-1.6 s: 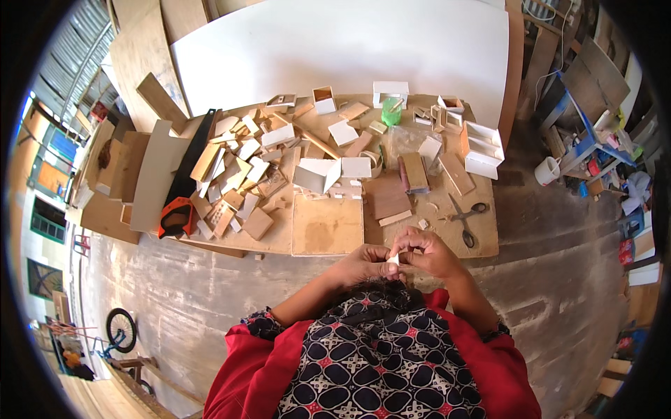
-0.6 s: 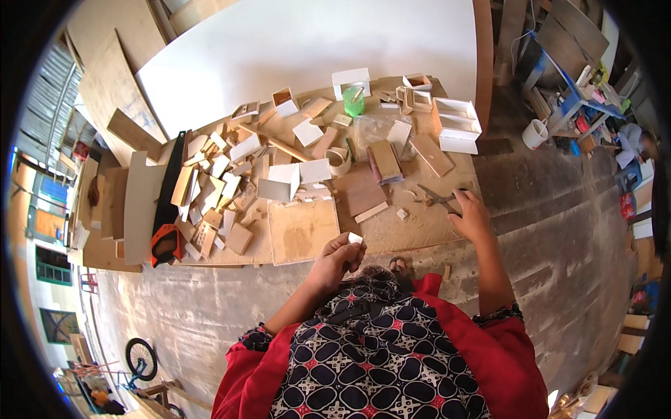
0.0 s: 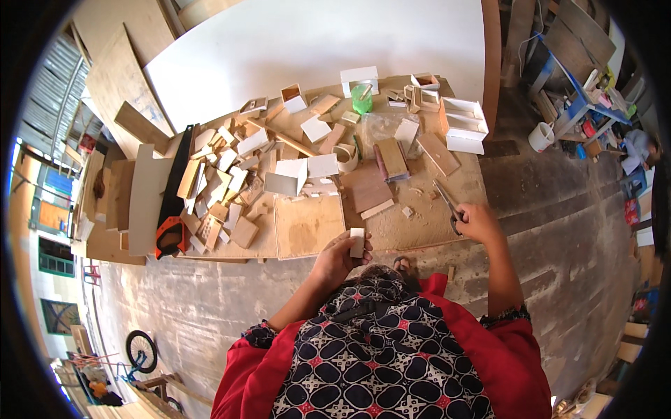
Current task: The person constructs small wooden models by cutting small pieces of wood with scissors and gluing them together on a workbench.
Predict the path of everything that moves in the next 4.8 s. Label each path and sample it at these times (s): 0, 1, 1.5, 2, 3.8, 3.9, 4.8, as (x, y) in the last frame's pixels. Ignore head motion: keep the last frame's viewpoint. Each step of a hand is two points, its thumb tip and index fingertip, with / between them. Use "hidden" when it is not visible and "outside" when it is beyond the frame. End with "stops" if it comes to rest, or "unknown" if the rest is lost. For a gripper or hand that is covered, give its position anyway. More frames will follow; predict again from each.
black-handled scissors: (453, 208) (389, 264) (390, 269) (391, 273) (403, 251) (403, 250) (413, 217)
white rectangular wood piece: (356, 242) (374, 254) (374, 258) (373, 261) (393, 240) (393, 239) (402, 210)
left hand: (353, 237)/(367, 236) (374, 261)/(379, 264) (376, 263)/(381, 272) (376, 267)/(377, 276) (394, 244)/(393, 253) (394, 243)/(393, 252) (404, 212)/(405, 222)
right hand: (459, 226)/(458, 214) (392, 296)/(395, 263) (392, 302)/(396, 270) (393, 302)/(399, 276) (394, 278)/(404, 254) (394, 277)/(404, 252) (413, 239)/(422, 225)

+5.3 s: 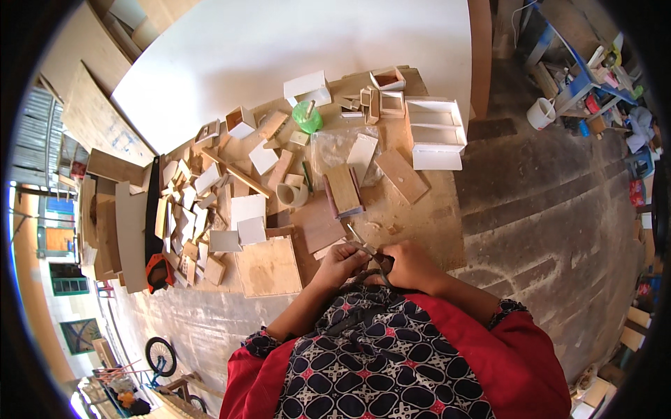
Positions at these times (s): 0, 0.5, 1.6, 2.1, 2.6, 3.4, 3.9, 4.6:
black-handled scissors: (372, 253) (385, 244) (342, 204) stops
tiny white wood strip: hidden hidden hidden hidden hidden (319, 264) (331, 265) (333, 260)
small thin wood sliver: hidden hidden hidden hidden (289, 144) (327, 265) (332, 268) (342, 269)
left hand: (365, 252)/(366, 264) (358, 246)/(362, 252) (334, 273)/(332, 259) (325, 284)/(326, 271) (321, 280)/(323, 270) (314, 266)/(319, 264) (326, 266)/(328, 264) (329, 261)/(331, 259)
right hand: (368, 280)/(385, 261) (388, 264)/(396, 239) (351, 158)/(355, 161) (293, 143)/(298, 141) (289, 145)/(291, 144) (325, 261)/(320, 261) (334, 274)/(332, 262) (344, 273)/(346, 265)

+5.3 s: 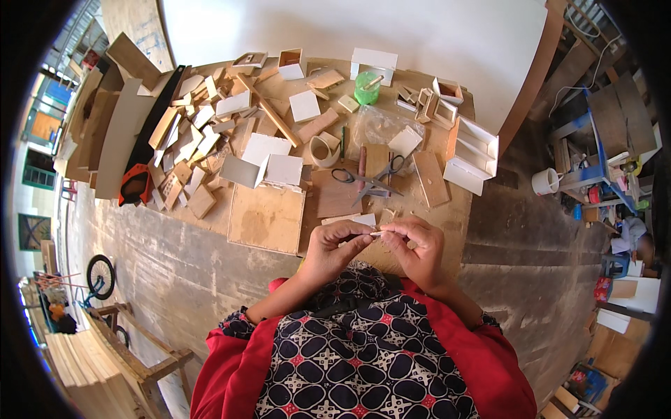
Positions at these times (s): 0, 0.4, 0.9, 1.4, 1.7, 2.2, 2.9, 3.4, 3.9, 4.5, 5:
tiny white wood strip: (373, 234) (368, 229) (309, 202) (288, 187) (284, 201) (277, 223) (268, 262) (271, 245) (275, 253) (292, 254) (294, 248)
small thin wood sliver: (381, 234) (373, 235) (367, 237) hidden hidden hidden hidden hidden hidden hidden hidden
wooden glue stick: (374, 82) (374, 82) (374, 82) (374, 82) (374, 82) (374, 82) (381, 80) (373, 82) (358, 116) (300, 236) (301, 243)
left hand: (368, 239)/(372, 231) (360, 231)/(364, 234) (302, 206)/(310, 211) (278, 185)/(283, 190) (277, 181)/(282, 189) (276, 186)/(281, 189) (261, 262)/(267, 258) (265, 246)/(270, 244) (268, 254)/(274, 251) (286, 257)/(294, 252) (286, 252)/(293, 249)
right hand: (385, 235)/(387, 229) (376, 230)/(377, 231) (362, 224)/(361, 227) (362, 231)/(361, 234) (364, 237)/(361, 240) (377, 214)/(375, 215) (381, 77)/(385, 74) (377, 81)/(377, 79) (392, 112)/(389, 108) (347, 228)/(344, 212) (352, 233)/(349, 219)

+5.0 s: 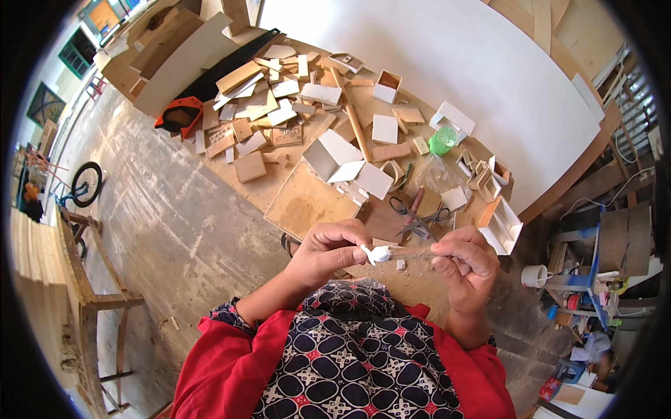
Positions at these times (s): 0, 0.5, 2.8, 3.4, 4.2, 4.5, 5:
tiny white wood strip: (368, 253) (362, 226) (358, 205) (360, 214) (363, 229) (361, 237) (342, 234)
wooden glue stick: (407, 252) (422, 242) (470, 231) (467, 229) (431, 226) (448, 175) (457, 135)
left hand: (361, 254)/(366, 254) (352, 227)/(357, 228) (347, 195)/(356, 199) (361, 194)/(363, 198) (360, 235)/(362, 233) (355, 242)/(355, 239) (338, 241)/(340, 240)
right hand: (434, 259)/(437, 247) (447, 246)/(448, 237) (487, 242)/(486, 232) (483, 241)/(483, 231) (454, 233)/(452, 223) (462, 184)/(462, 177) (451, 134)/(456, 124)

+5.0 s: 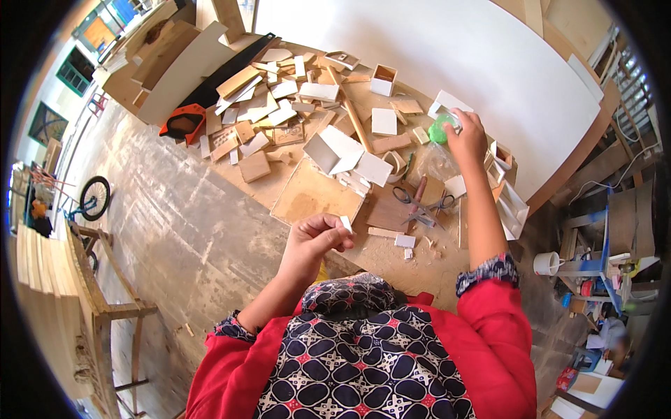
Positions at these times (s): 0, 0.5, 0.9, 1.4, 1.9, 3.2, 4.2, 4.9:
black-handled scissors: (421, 208) (421, 208) (421, 208) (421, 208) (421, 217) (424, 234) (414, 275) (293, 311)
tiny white wood strip: (346, 223) (368, 233) (378, 230) (378, 232) (355, 228) (361, 249) (386, 282) (289, 341)
left hand: (342, 230)/(344, 229) (355, 237)/(356, 234) (365, 240)/(365, 231) (367, 237)/(366, 234) (349, 226)/(351, 223) (353, 246)/(355, 245) (379, 278)/(381, 277) (284, 339)/(287, 334)
right hand: (449, 121)/(453, 111) (379, 235)/(378, 226) (388, 234)/(390, 228) (384, 240)/(385, 231) (431, 220)/(439, 194) (436, 227)/(432, 220) (427, 272)/(436, 247) (324, 322)/(323, 298)

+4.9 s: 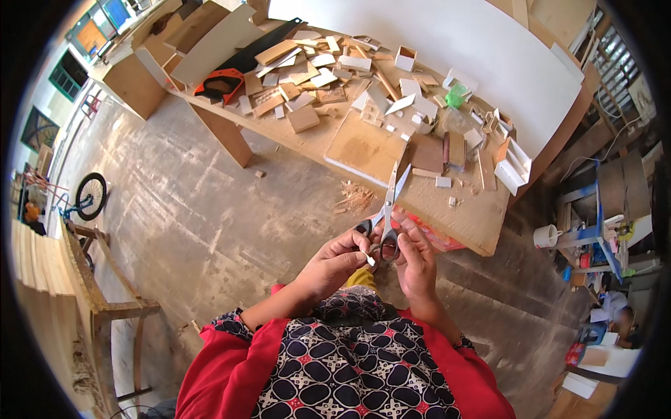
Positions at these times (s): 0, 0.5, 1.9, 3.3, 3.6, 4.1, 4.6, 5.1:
black-handled scissors: (387, 207) (353, 246) (386, 263) (366, 269) (365, 269) (363, 270) (359, 273) (375, 275)
tiny white wood strip: (370, 260) (342, 299) (354, 238) (340, 246) (339, 248) (339, 250) (333, 252) hidden
left hand: (365, 257)/(367, 252) (335, 295)/(338, 290) (361, 248)/(357, 248) (350, 260)/(341, 255) unknown
right hand: (403, 233)/(395, 214) (360, 275)/(352, 252) (391, 298)/(398, 262) (382, 296)/(385, 265) (386, 295)/(386, 265) (386, 294)/(384, 267) (382, 296)/(381, 269) (366, 298)/(378, 274)

